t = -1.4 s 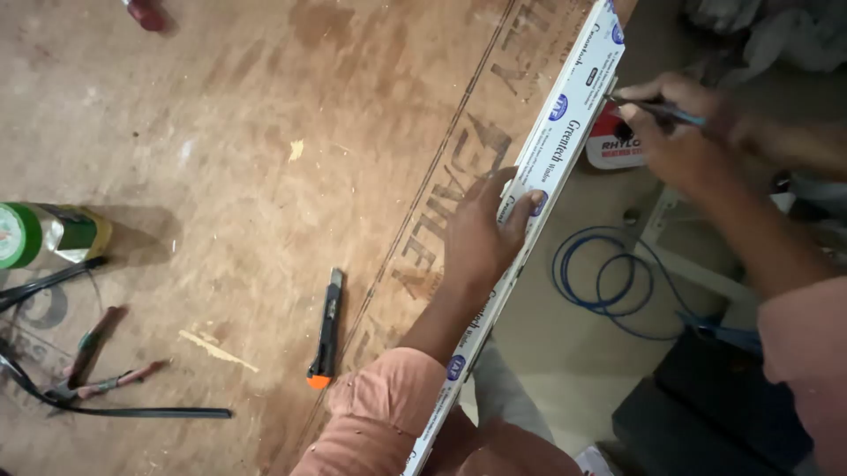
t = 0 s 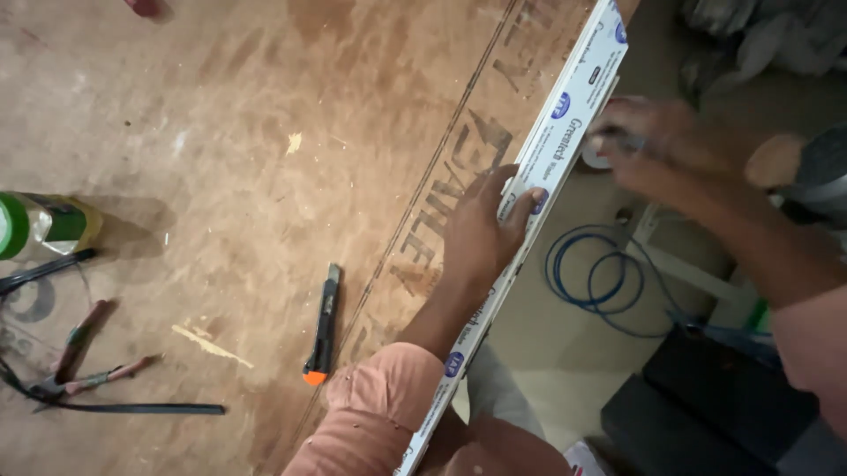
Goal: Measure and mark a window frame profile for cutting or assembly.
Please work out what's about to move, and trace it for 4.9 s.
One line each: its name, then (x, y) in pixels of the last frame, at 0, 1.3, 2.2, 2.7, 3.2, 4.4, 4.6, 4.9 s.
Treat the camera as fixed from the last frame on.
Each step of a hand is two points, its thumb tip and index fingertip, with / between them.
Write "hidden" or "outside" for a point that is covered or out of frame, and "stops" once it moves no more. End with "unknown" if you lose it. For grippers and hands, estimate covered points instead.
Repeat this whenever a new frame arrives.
long white window frame profile: (513, 258) (526, 250) (528, 250) (527, 255) (530, 253) (538, 252) (537, 249) (539, 243)
chisel with wooden handle: (695, 153) (743, 166) (689, 284) (679, 289) (639, 324) (638, 355) (661, 349) (624, 334)
left hand: (537, 189)/(514, 166) (551, 183)/(527, 158) (554, 180)/(530, 155) (555, 183)/(529, 158) (557, 180)/(532, 155) (563, 176)/(539, 152) (560, 174)/(539, 148) (563, 169)/(540, 143)
right hand: (608, 141)/(602, 136) (631, 125)/(629, 112) (578, 227)/(576, 209) (576, 229)/(576, 208) (565, 286)/(554, 252) (553, 295)/(545, 276) (549, 293)/(545, 278) (549, 276)/(545, 260)

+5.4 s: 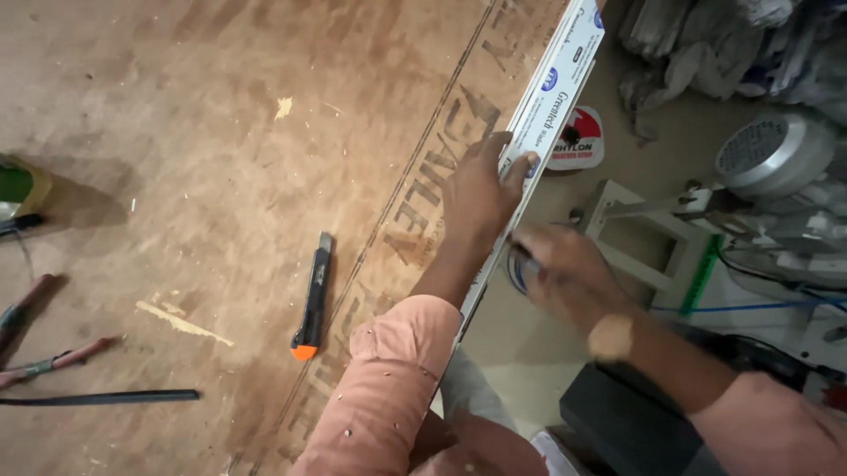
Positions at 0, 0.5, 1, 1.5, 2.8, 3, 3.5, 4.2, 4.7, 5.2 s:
long white window frame profile: (510, 225) (510, 226) (507, 234) (515, 229) (455, 282) (454, 283) (457, 291) (459, 291) (460, 294) (466, 289)
chisel with wooden handle: (562, 288) (571, 240) (510, 374) (584, 363) (565, 253) (531, 313) (502, 405) (584, 258) (554, 293) (523, 374)
left hand: (530, 157)/(507, 134) (533, 156)/(509, 136) (529, 161)/(507, 140) (537, 157)/(509, 136) (446, 312)/(429, 282) (446, 312)/(428, 283) (448, 314)/(431, 287) (449, 314)/(432, 286) (450, 318)/(432, 286) (454, 309)/(438, 282)
right hand: (521, 257)/(511, 231) (536, 226)/(532, 212) (499, 326)/(488, 313) (508, 330)/(500, 318) (511, 245)/(507, 242) (484, 304)/(474, 292) (446, 392)/(453, 378) (501, 276)/(506, 264) (499, 302)/(494, 287) (461, 367)/(462, 352)

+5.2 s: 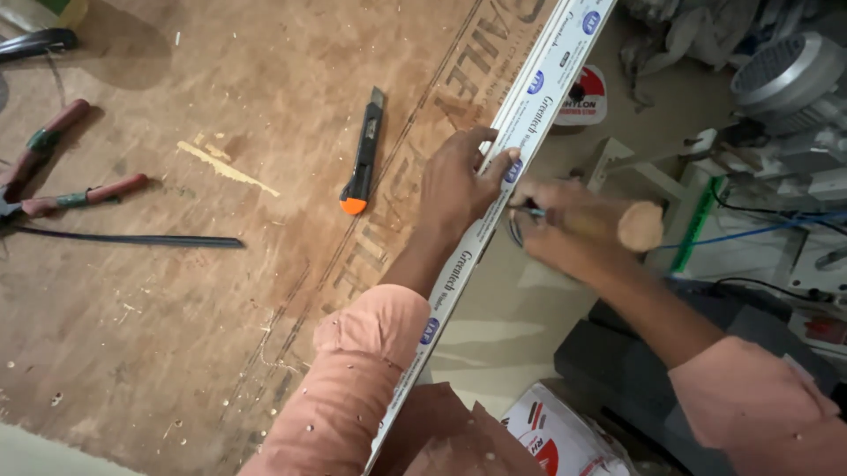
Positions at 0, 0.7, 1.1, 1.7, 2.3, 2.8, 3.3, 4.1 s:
long white window frame profile: (524, 136) (521, 133) (520, 135) (520, 129) (526, 123) stops
chisel with wooden handle: (572, 216) (608, 159) (571, 213) (625, 159) (654, 178) (636, 226) (555, 186) (595, 148)
right hand: (513, 214)/(512, 203) (536, 159)/(541, 157) (516, 199)/(514, 193) (547, 147)/(547, 138) (553, 145)/(556, 136) (535, 186)/(540, 174) (535, 157)/(530, 150) (535, 151)/(535, 142)

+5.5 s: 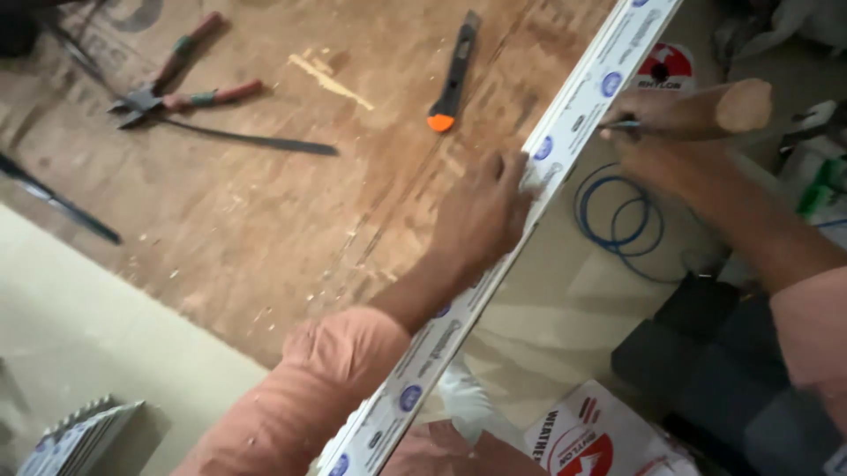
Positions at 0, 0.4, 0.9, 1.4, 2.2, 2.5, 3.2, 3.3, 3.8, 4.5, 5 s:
long white window frame profile: (572, 132) (541, 179) (538, 202) (539, 207) (541, 230) (542, 226) (528, 215) (524, 214) (579, 142) (578, 128) (578, 126)
chisel with wooden handle: (675, 118) (633, 152) (570, 257) (496, 376) outside outside outside (667, 419) (764, 116) (764, 105) (697, 193)
left hand: (537, 196)/(526, 161) (522, 226)/(516, 180) (520, 233)/(516, 189) (521, 231)/(517, 188) (535, 229)/(530, 188) (536, 221)/(533, 182) (523, 229)/(514, 186) (529, 237)/(511, 183) (530, 236)/(506, 181) (533, 228)/(508, 177) (531, 225)/(507, 174)
right hand: (607, 135)/(604, 128) (591, 162)/(597, 151) (532, 258)/(540, 251) (485, 352)/(475, 338) outside/(387, 468) outside (529, 372)/(530, 351) (572, 315)/(578, 299) (664, 81)/(666, 67) (648, 85)/(648, 72) (596, 159)/(589, 144)

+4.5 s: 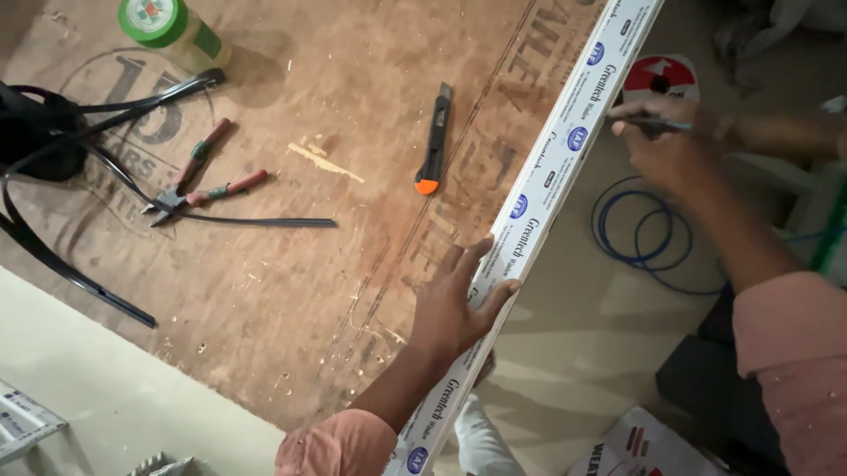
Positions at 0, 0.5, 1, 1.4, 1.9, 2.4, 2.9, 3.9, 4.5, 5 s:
long white window frame profile: (543, 189) (542, 187) (542, 190) (544, 189) (541, 188) (541, 183) (537, 198) (536, 205) (537, 199) (545, 206)
chisel with wooden handle: (725, 131) (675, 225) (674, 231) (678, 290) (628, 282) (622, 266) (621, 234) (598, 299) (615, 412) (647, 353)
left hand: (517, 287)/(489, 240) (516, 283)/(487, 237) (514, 282)/(487, 239) (514, 282)/(491, 238) (514, 278)/(491, 233) (515, 274)/(492, 230) (501, 273)/(491, 234) (504, 268)/(495, 232) (507, 263)/(498, 228) (512, 268)/(502, 230)
right hand: (612, 127)/(609, 114) (573, 204)/(565, 190) (588, 194)/(581, 179) (571, 247)/(569, 234) (559, 250)/(553, 239) (555, 246)/(551, 231) (549, 226)/(551, 213) (537, 291)/(527, 265) (525, 331)/(524, 324) (546, 287)/(552, 283)

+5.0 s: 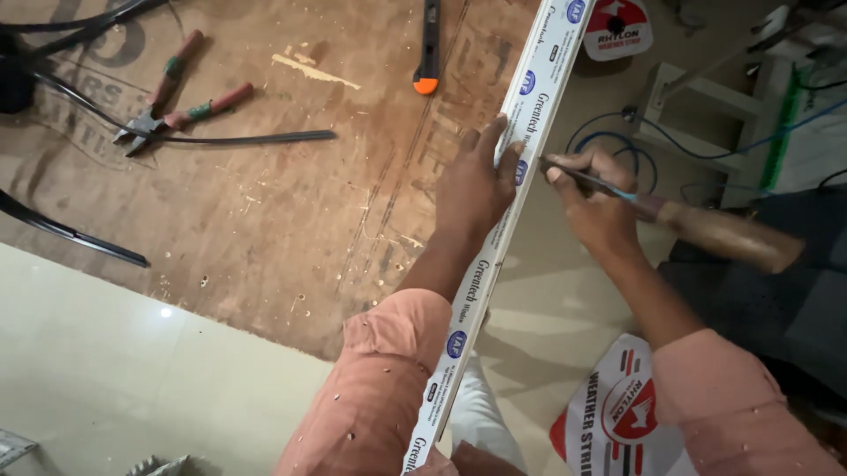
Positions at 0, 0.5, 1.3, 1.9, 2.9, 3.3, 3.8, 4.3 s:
long white window frame profile: (544, 79) (549, 92) (546, 98) (548, 96) (545, 92) (541, 96) (550, 123) (540, 194)
chisel with wooden handle: (658, 212) (626, 330) (620, 220) (582, 322) (550, 364) outside (577, 445) outside
left hand: (518, 151)/(502, 118) (516, 152)/(505, 119) (521, 149)/(507, 119) (521, 146)/(507, 115) (524, 144)/(509, 111) (521, 143)/(505, 112) (544, 217)/(515, 157) (526, 275)/(521, 214)
right hand: (552, 171)/(557, 166) (523, 264)/(528, 258) (544, 190)/(551, 184) (516, 274)/(514, 265) (514, 306)/(502, 289) (454, 462)/(450, 419) (498, 362)/(496, 355) (485, 453)/(491, 444)

